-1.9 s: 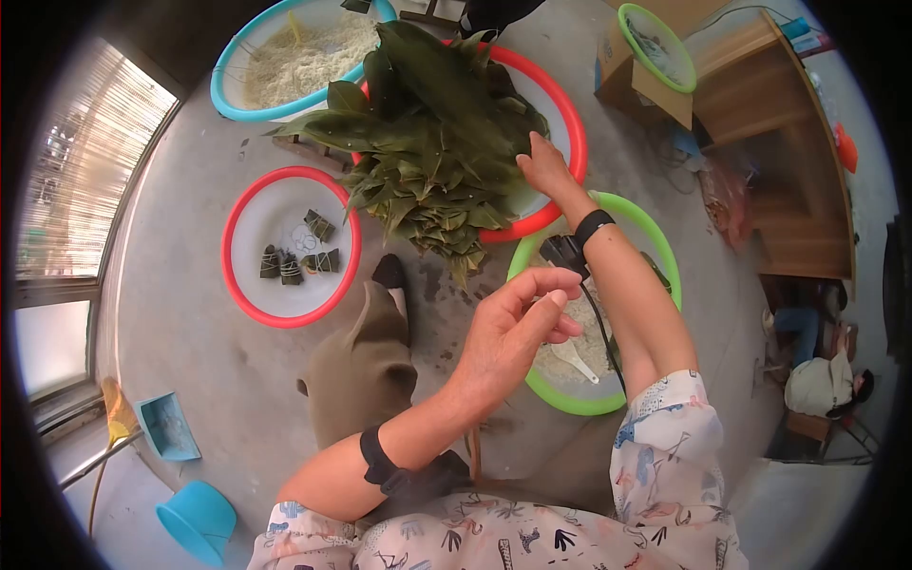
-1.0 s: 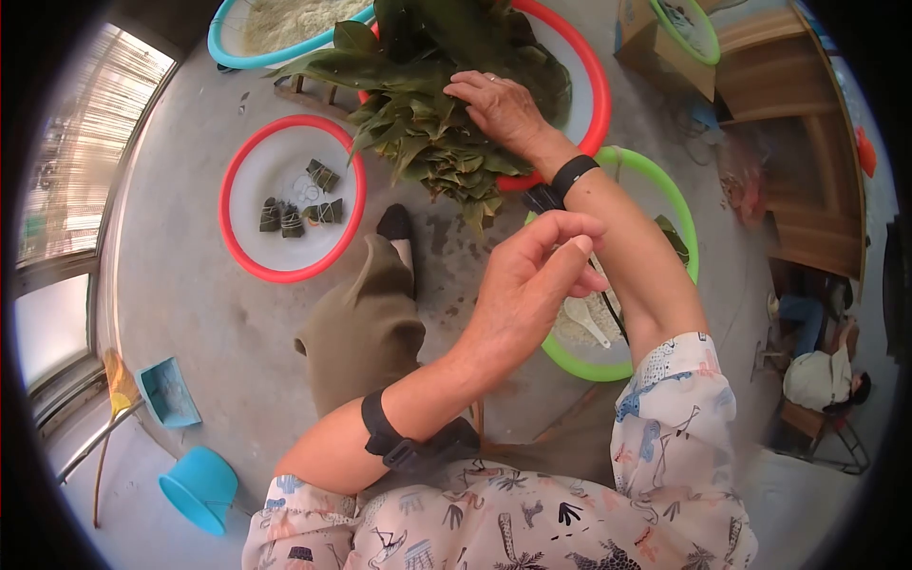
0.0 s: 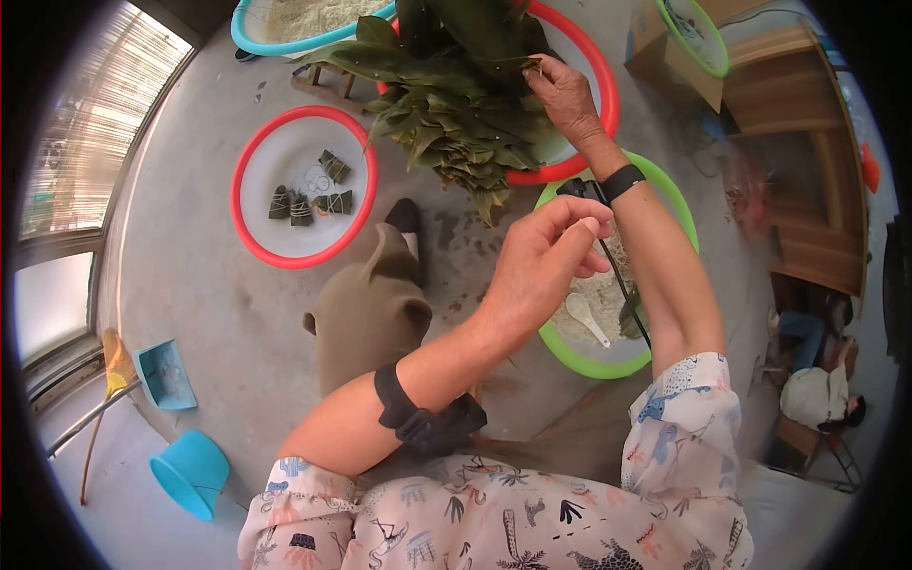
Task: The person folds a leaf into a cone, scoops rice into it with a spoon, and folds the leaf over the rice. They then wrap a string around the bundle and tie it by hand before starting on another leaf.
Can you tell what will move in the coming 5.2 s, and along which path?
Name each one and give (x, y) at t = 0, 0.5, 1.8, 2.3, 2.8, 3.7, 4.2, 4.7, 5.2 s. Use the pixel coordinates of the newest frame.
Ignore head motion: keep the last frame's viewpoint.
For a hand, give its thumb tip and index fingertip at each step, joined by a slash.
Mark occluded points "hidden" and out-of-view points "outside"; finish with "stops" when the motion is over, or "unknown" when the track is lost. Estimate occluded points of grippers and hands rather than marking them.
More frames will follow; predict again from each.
olive-green split bamboo leaf: hidden hidden hidden (513, 102) (610, 98) (692, 257) (584, 366) (589, 355) (586, 347)
left hand: (595, 221)/(609, 219) (606, 247)/(618, 243) (626, 269)/(637, 267) (629, 274)/(634, 272) (617, 259)/(618, 249) (625, 271)/(644, 230) (593, 355)/(606, 340) (593, 355)/(608, 346) (589, 348)/(604, 340)
right hand: (524, 74)/(522, 63) (542, 216)/(521, 185) (501, 139)/(511, 124) (554, 106)/(549, 100) (643, 70)/(630, 65) (808, 237)/(784, 232) (637, 172)/(620, 161) (522, 165)/(532, 159) (532, 200)/(531, 159)

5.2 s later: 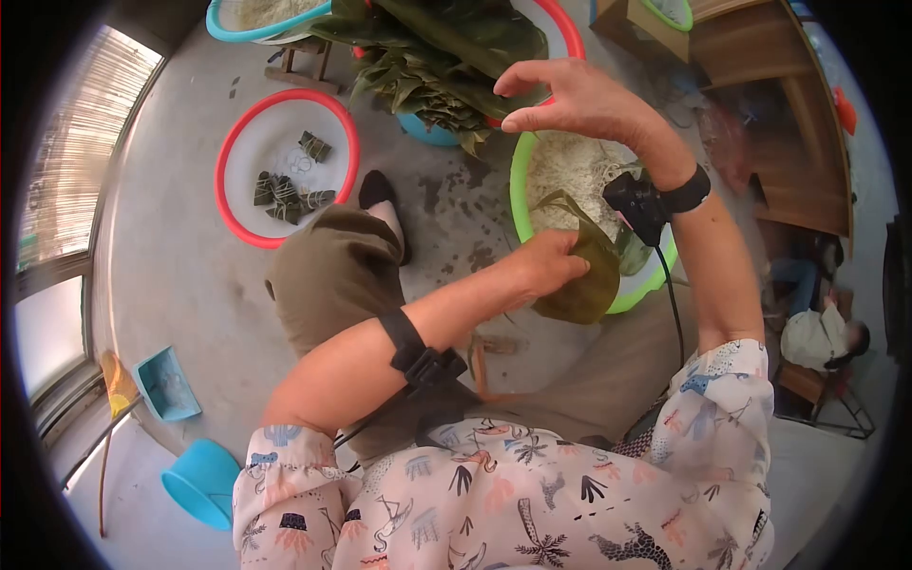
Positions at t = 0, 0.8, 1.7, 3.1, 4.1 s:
olive-green split bamboo leaf: (584, 268) (585, 258) (570, 216) (586, 213) (640, 200)
long olive-green bamboo leaf: (453, 40) (449, 46) (515, 66) (810, 313) (740, 300)
left hand: (587, 267)/(601, 260) (586, 258)/(600, 253) (562, 204)/(573, 195) (576, 195)/(591, 175) (633, 224)/(646, 199)
right hand: (511, 116)/(507, 87) (517, 79)/(511, 73) (546, 37)/(541, 45) (883, 327)/(884, 314) (790, 290)/(771, 265)

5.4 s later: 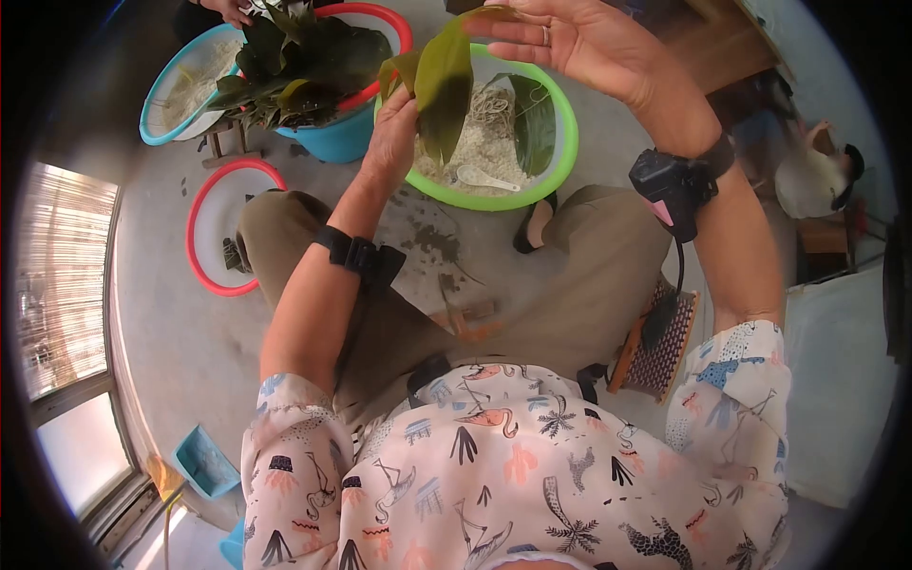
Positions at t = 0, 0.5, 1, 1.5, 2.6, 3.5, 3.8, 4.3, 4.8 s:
olive-green split bamboo leaf: (403, 74) (424, 87) (426, 74) (407, 85) (470, 285) stops
long olive-green bamboo leaf: (446, 78) (456, 88) (461, 79) (480, 98) (443, 128) (448, 142) (448, 135) stops
dark green bamboo leaf: (533, 125) (533, 125) (533, 125) (533, 125) (533, 125) (533, 125) (533, 125) (541, 113) (532, 86)
left hand: (428, 95)/(441, 81) (438, 104)/(458, 90) (443, 106)/(462, 96) (401, 88)/(411, 66) (407, 84)/(417, 68) (433, 130)/(438, 115) (429, 124)/(436, 106) stops
right hand: outside/(492, 3) outside (491, 44)/(484, 42) (505, 91)/(485, 85) (491, 174)/(478, 169) (542, 157)/(530, 151) (553, 164)/(538, 164) (561, 163)/(553, 163) (560, 50)/(557, 47)

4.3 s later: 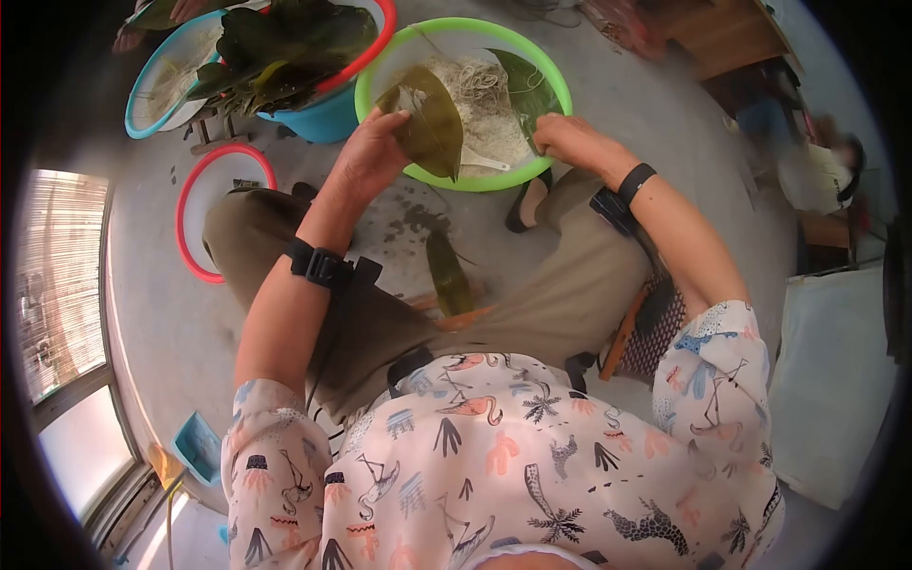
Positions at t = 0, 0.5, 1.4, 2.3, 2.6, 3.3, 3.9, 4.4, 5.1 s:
long olive-green bamboo leaf: (426, 120) (425, 116) (424, 116) (443, 110) (434, 134) (441, 164) (440, 191) (443, 204) (445, 215)
dark green bamboo leaf: (530, 94) (520, 68) (479, 66) (452, 118) (446, 139) (443, 167) (442, 194) (447, 206) (448, 217)
left hand: (407, 111)/(416, 90) (412, 110)/(420, 86) (406, 109)/(411, 86) (425, 95)/(429, 73) (419, 126)/(421, 112) (413, 137)/(419, 128) (399, 107)/(379, 87) (405, 185)/(413, 193) (424, 193)/(430, 191)
right hand: (551, 147)/(542, 147) (551, 30)/(547, 26) (534, 56)/(540, 53) (470, 168)/(459, 143) (469, 186)/(452, 164) (466, 205)/(456, 195) (474, 246)/(461, 236) (472, 257)/(456, 249) (465, 250)/(454, 244)

